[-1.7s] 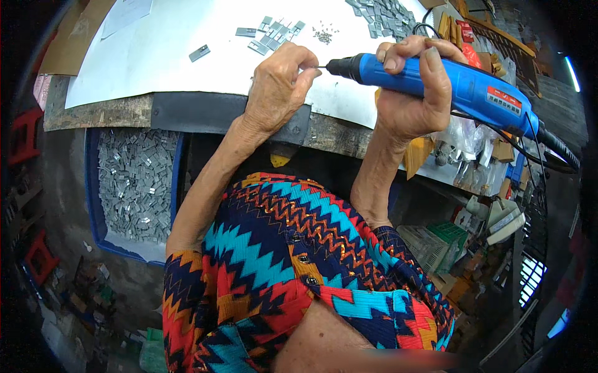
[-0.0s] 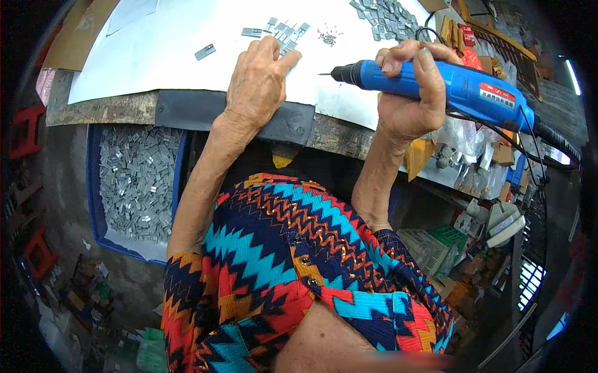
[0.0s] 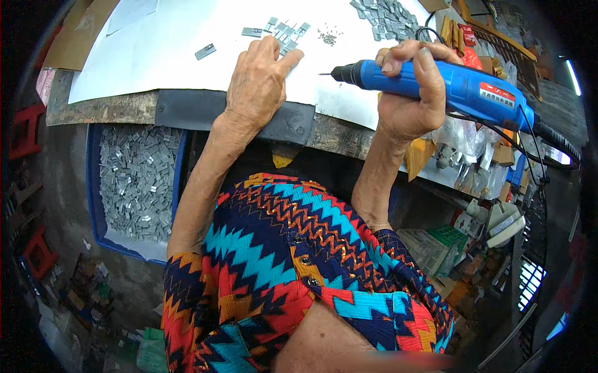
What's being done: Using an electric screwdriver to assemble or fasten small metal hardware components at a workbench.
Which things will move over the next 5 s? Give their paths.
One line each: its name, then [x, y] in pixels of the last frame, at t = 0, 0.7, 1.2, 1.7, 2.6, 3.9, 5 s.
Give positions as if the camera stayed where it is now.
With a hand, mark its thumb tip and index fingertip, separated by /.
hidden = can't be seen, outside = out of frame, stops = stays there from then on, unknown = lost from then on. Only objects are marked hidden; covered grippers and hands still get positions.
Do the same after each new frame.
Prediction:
blue electric screwdriver: [441, 86] [438, 83] [441, 88] [435, 76] [391, 30] [376, 23] [397, 53]
small grey metal plate: hidden hidden [278, 69] [285, 73] [292, 75] stops
left hand: [279, 67]/[298, 53] [269, 80]/[285, 70] [290, 80]/[265, 65] [280, 79]/[275, 67] [280, 73]/[283, 65] [283, 71]/[285, 64] [286, 75]/[284, 68]
right hand: [425, 66]/[431, 43] [417, 56]/[426, 44] [419, 61]/[428, 49] [413, 56]/[420, 31] [329, 16]/outside [293, 24]/[318, 4] [327, 56]/[331, 22]

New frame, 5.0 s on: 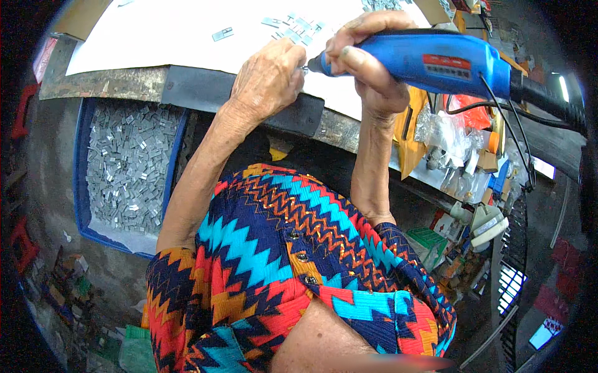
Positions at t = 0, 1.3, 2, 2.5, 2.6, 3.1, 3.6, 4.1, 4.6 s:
blue electric screwdriver: [419, 61] [446, 75] [442, 71] [450, 86] [451, 88] stops
small grey metal plate: [304, 70] [240, 48] [228, 41] [219, 35] stops
left hand: [298, 68]/[296, 61] [236, 45]/[231, 41] [244, 42]/[252, 29] [335, 65]/[337, 54] [335, 64]/[335, 55] stops
right hand: [356, 54]/[365, 24] [420, 50]/[434, 43] [418, 48]/[431, 40] [433, 62]/[444, 52] [435, 64]/[445, 54] [435, 67]/[445, 55] [435, 66]/[446, 56] stops

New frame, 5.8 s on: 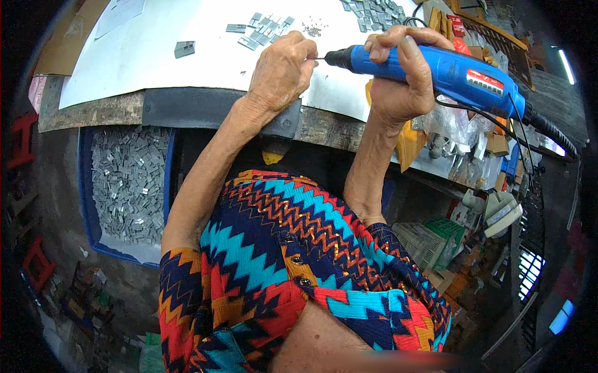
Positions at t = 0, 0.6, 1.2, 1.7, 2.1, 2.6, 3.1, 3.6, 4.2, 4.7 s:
blue electric screwdriver: [432, 70] [449, 87] [442, 80] [443, 81] [441, 80] [436, 75] [422, 67] [420, 66] [415, 67] [420, 70]
small grey metal plate: [248, 43] [248, 43] [248, 43] [248, 43] [248, 43] [248, 43] [248, 43] [248, 43] [262, 58] [270, 62]
left hand: [314, 61]/[311, 56] [321, 64]/[317, 62] [318, 66]/[314, 62] [320, 69]/[318, 63] [317, 70]/[315, 62] [252, 49]/[253, 41] [231, 47]/[235, 33] [234, 47]/[241, 39] [253, 54]/[257, 47] [275, 65]/[271, 51]
right hand: [407, 51]/[417, 29] [446, 64]/[457, 48] [431, 57]/[445, 40] [428, 57]/[440, 38] [426, 57]/[441, 39] [419, 53]/[434, 34] [402, 51]/[410, 27] [391, 45]/[409, 24] [386, 46]/[402, 28] [391, 45]/[406, 32]

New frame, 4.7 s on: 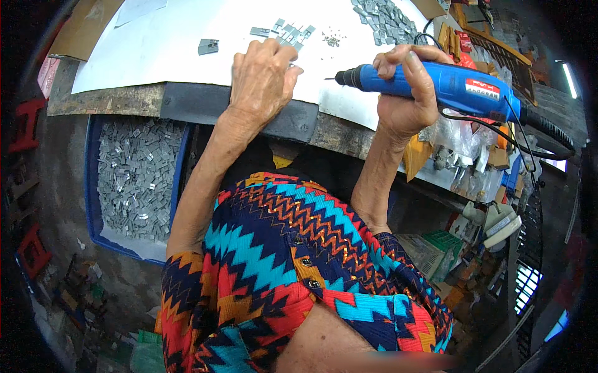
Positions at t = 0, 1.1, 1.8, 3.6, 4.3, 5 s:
blue electric screwdriver: [434, 86] [404, 48] [399, 45] [405, 80] [428, 86] [430, 86]
small grey metal plate: [293, 67] [297, 76] [297, 76] hidden [229, 50] [220, 49]
small grey metal plate: [260, 32] [260, 32] [260, 32] [260, 32] [260, 32] [265, 45]
left hand: [295, 71]/[292, 57] [292, 77]/[291, 69] [292, 73]/[294, 68] [297, 77]/[295, 69] [227, 53]/[223, 49] [256, 46]/[255, 40]
right hand: [409, 61]/[423, 49] [357, 31]/[361, 17] [352, 28]/[368, 9] [327, 68]/[342, 43] [405, 73]/[420, 50] [399, 63]/[413, 46]

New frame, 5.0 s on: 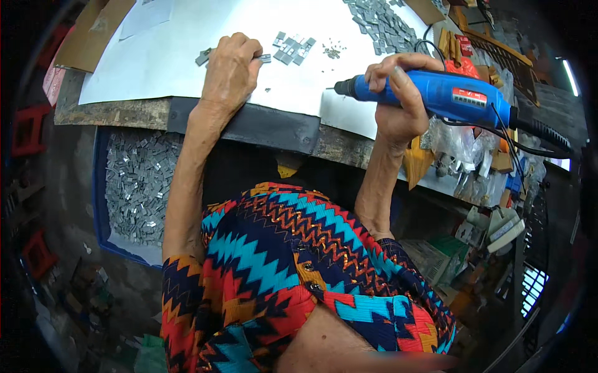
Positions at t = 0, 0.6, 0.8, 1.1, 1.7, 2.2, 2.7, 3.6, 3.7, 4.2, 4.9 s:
blue electric screwdriver: [428, 96] [421, 69] [427, 74] [435, 89] [434, 93] [431, 90] [429, 90] [411, 56] [407, 53] [397, 49] [388, 46]
small grey metal plate: [263, 59] [289, 82] [297, 81] [297, 82] [298, 84] hidden hidden [295, 82] stops
left hand: [254, 60]/[253, 53] [282, 84]/[283, 77] [290, 84]/[290, 75] [316, 84]/[308, 69] [314, 80]/[307, 73] [312, 81]/[308, 74] [314, 84]/[313, 80] [287, 85]/[290, 72] stops
right hand: [396, 74]/[409, 56] [383, 51]/[398, 36] [387, 56]/[401, 40] [414, 64]/[431, 48] [423, 78]/[434, 55] [415, 75]/[426, 51] [405, 70]/[417, 46] [366, 32]/[379, 17] [363, 32]/[377, 16] [350, 30]/[363, 13] [341, 29]/[355, 11]

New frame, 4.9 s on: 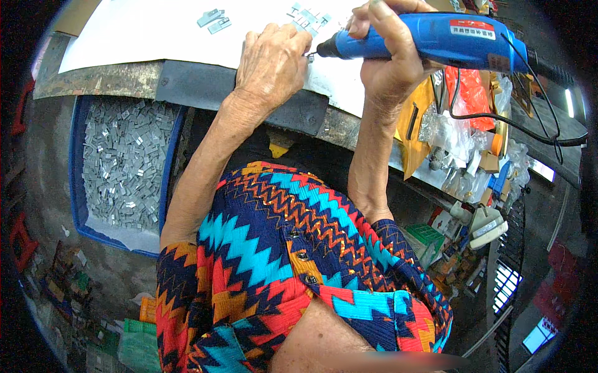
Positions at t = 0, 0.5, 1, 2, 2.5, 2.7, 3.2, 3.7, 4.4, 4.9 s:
blue electric screwdriver: [428, 40] [423, 34] [420, 29] [464, 89] [460, 84] [454, 77] [455, 88] [458, 88] [473, 104] [477, 106]
small grey metal plate: [308, 58] [308, 58] hidden hidden [267, 38] [251, 34] stops
left hand: [301, 58]/[302, 49] [301, 57]/[301, 48] [302, 54]/[304, 48] [302, 57]/[299, 51] [259, 43]/[260, 35] [245, 37]/[248, 29] [324, 55]/[318, 45] [326, 51]/[323, 50] [325, 59]/[324, 53] [324, 59]/[322, 53]
right hand: [385, 12]/outside [365, 7]/outside [342, 9]/outside [437, 59]/[452, 44] [429, 49]/[446, 44] [424, 45]/[440, 41] [449, 61]/[460, 50] [453, 68]/[464, 53] [477, 88]/[490, 71] [486, 97]/[498, 73]

